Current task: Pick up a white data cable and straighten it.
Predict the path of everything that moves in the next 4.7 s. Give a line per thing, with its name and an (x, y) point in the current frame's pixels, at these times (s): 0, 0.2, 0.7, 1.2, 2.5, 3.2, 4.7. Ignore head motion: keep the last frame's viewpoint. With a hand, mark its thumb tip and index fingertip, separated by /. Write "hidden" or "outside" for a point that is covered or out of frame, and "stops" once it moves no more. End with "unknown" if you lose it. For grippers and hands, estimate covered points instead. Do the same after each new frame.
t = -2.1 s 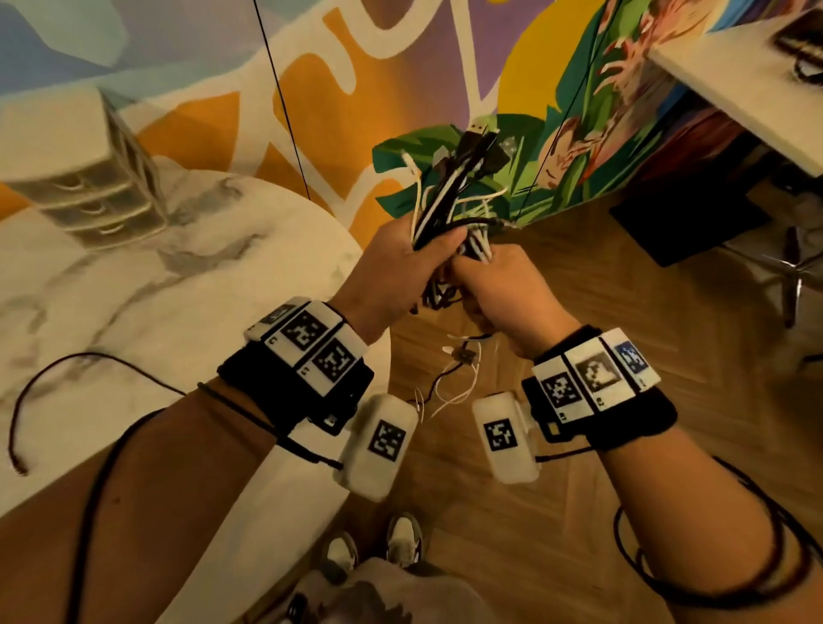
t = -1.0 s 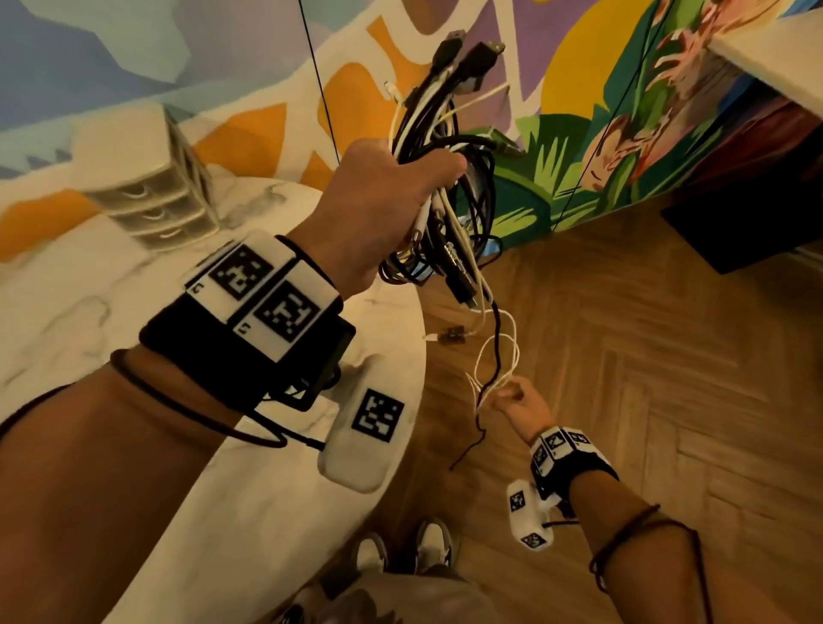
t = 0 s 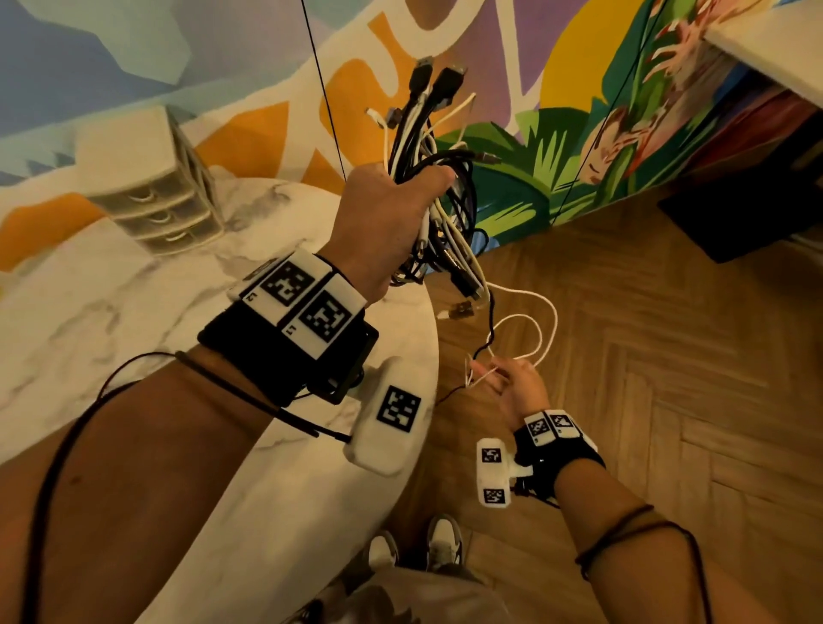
bundle of black and white data cables: (435, 193) (417, 176) (365, 162) (405, 196) (450, 159) (479, 215) (466, 265)
left hand: (448, 166)/(440, 190) (435, 148)/(414, 173) (389, 138)/(368, 168) (444, 173)/(415, 200) (471, 138)/(464, 151) (509, 205)/(507, 212) (471, 240)/(482, 272)
right hand: (492, 362)/(505, 363) (497, 393)/(511, 375) (561, 452)/(561, 478) (509, 410)/(504, 416) (551, 491)/(561, 490) (491, 359)/(503, 378) (471, 340)/(472, 296)

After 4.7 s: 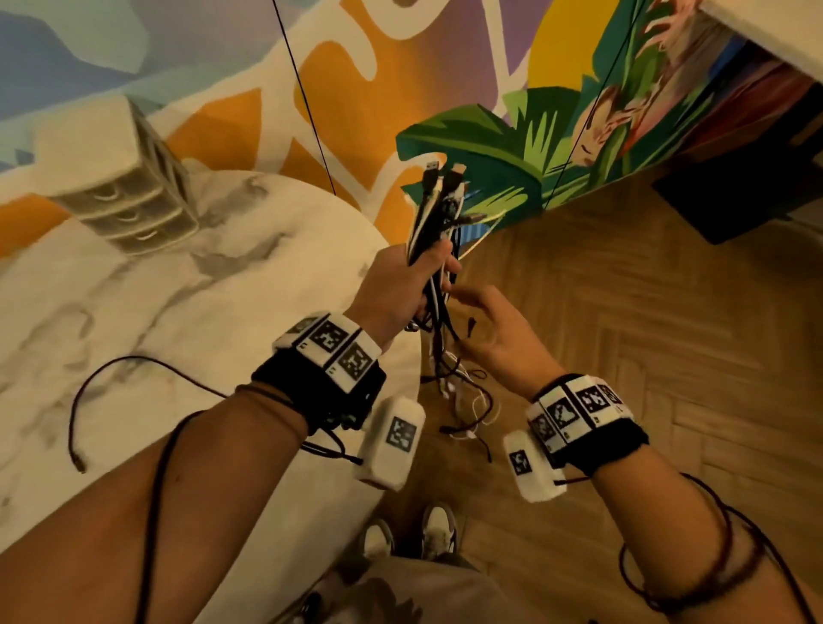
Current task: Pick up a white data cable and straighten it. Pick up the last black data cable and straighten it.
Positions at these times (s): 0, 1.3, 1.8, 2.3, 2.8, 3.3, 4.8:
bundle of black and white data cables: (437, 264) (496, 273) (482, 318) (439, 444) (440, 387) (438, 409) (484, 339)
black data cable: (157, 364) (157, 364) (157, 364) (157, 364) (152, 372) (184, 390) (358, 426)
left hand: (441, 238)/(453, 271) (514, 300)/(521, 290) (461, 289)/(435, 302) (477, 333)/(461, 342) (312, 396)/(300, 380) (354, 417)/(351, 418) (372, 412)/(351, 455)
right hand: (446, 340)/(447, 295) (502, 259)/(471, 267) (449, 315)/(429, 326) (421, 370)/(418, 351) (414, 372)/(382, 385) (415, 396)/(390, 416) (471, 275)/(478, 330)

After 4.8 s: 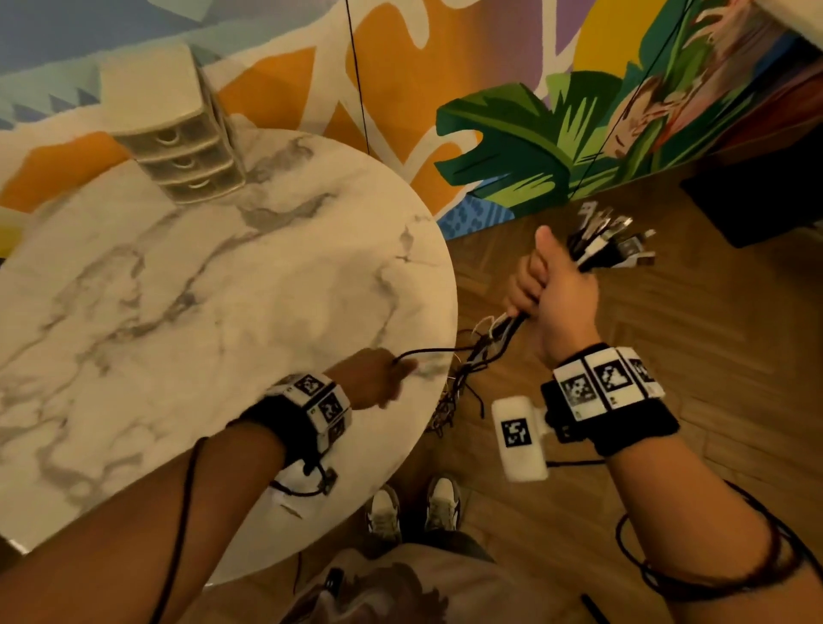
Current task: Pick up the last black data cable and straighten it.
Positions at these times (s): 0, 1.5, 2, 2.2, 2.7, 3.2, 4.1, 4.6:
bundle of black and white data cables: (547, 289) (451, 199) (592, 202) (635, 127) (525, 139) (484, 132) (379, 130) (424, 143)
left hand: (420, 360)/(396, 399) (505, 84)/(464, 127) (634, 216)/(611, 228) (648, 144)/(630, 167) outside outside (410, 91)/(396, 101) (448, 132)/(435, 134)
right hand: (538, 229)/(544, 279) (543, 343)/(564, 362) (552, 252)/(563, 253) (555, 233)/(583, 248) (532, 363)/(539, 375) (538, 341)/(551, 363) (570, 337)/(581, 344) (467, 311)/(463, 257)

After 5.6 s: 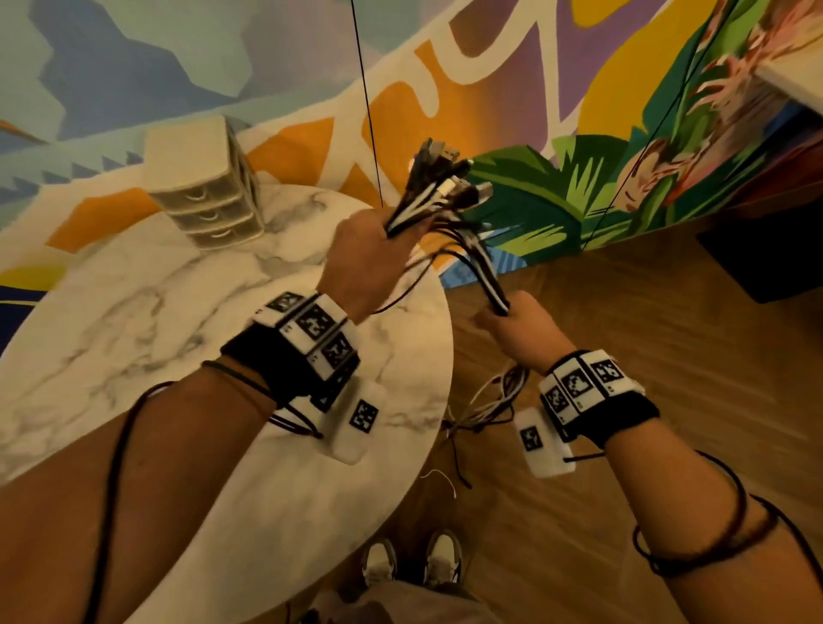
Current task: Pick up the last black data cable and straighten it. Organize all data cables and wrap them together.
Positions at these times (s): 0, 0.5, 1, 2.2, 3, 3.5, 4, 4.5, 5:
bundle of black and white data cables: (444, 225) (369, 252) (319, 296) (287, 376) (249, 319) (257, 283) (233, 313) (335, 409) (327, 335)
left hand: (429, 213)/(412, 248) (390, 189)/(365, 227) (333, 228)/(299, 244) (273, 293)/(281, 273) (276, 251)/(249, 260) (249, 214)/(235, 243) (199, 238)/(215, 238) (320, 446)/(309, 444) (299, 378)/(291, 373)
right hand: (474, 318)/(500, 326) (400, 347)/(405, 293) (357, 371)/(378, 378) (145, 257)/(185, 284) (256, 295)/(235, 299) (280, 338)/(292, 305) (280, 353)/(300, 376) (324, 336)/(353, 370) (336, 376)/(378, 347)

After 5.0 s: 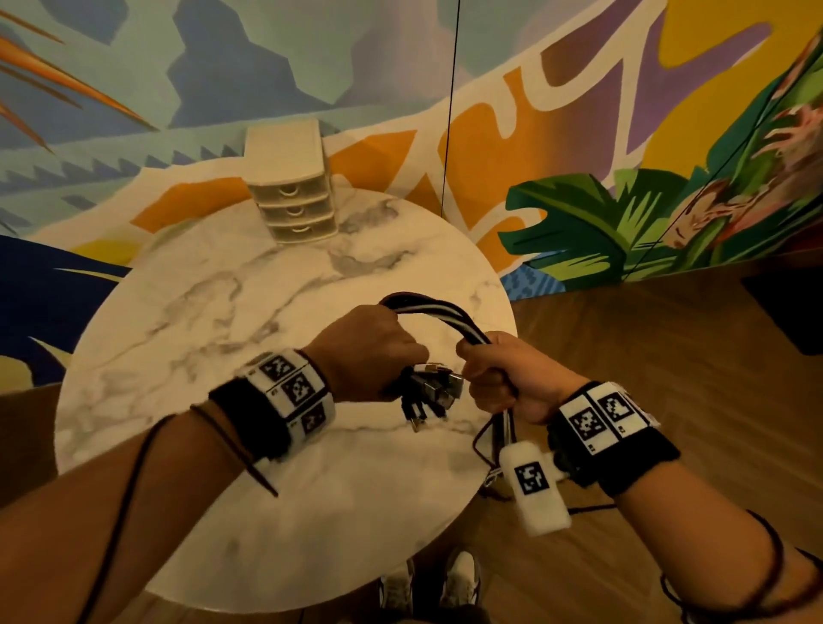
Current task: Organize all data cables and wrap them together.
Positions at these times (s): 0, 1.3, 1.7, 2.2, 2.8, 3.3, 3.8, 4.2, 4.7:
bundle of black and white data cables: (444, 335) (429, 331) (424, 313) (455, 330) (451, 314) (455, 305) (421, 277) (442, 272) (400, 253)
left hand: (409, 373)/(403, 366) (451, 316)/(463, 335) (448, 297)/(443, 303) (489, 323)/(496, 334) (481, 301)/(469, 301) (474, 309)/(457, 333) (437, 260)/(433, 258) (489, 259)/(490, 268) (430, 234)/(429, 249)
right hand: (454, 374)/(494, 352) (409, 358)/(450, 370) (423, 351)/(433, 334) (452, 375)/(488, 372) (466, 336)/(474, 355) (474, 326)/(503, 328) (437, 329)/(453, 342) (435, 322)/(493, 317) (415, 313)/(421, 326)

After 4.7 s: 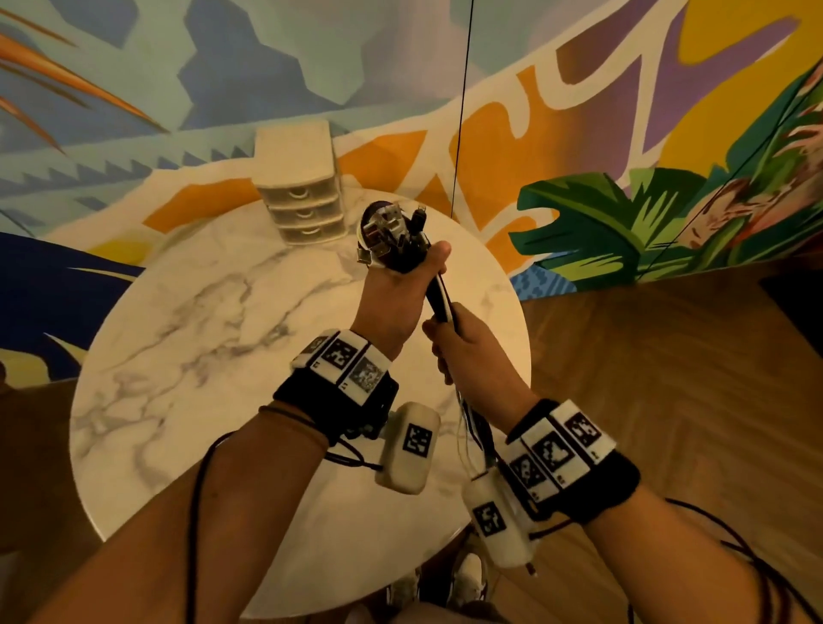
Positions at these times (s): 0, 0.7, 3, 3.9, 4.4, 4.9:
bundle of black and white data cables: (411, 264) (411, 288) (405, 267) (452, 397) (388, 319) (390, 304)
left hand: (442, 244)/(442, 259) (421, 250)/(411, 290) (407, 208)/(412, 245) (455, 452)/(458, 424) (410, 282)/(386, 322) (400, 256)/(407, 296)
right hand: (426, 324)/(432, 337) (405, 385)/(427, 383) (428, 359)/(422, 353) (456, 404)/(474, 401) (446, 415)/(453, 376) unknown

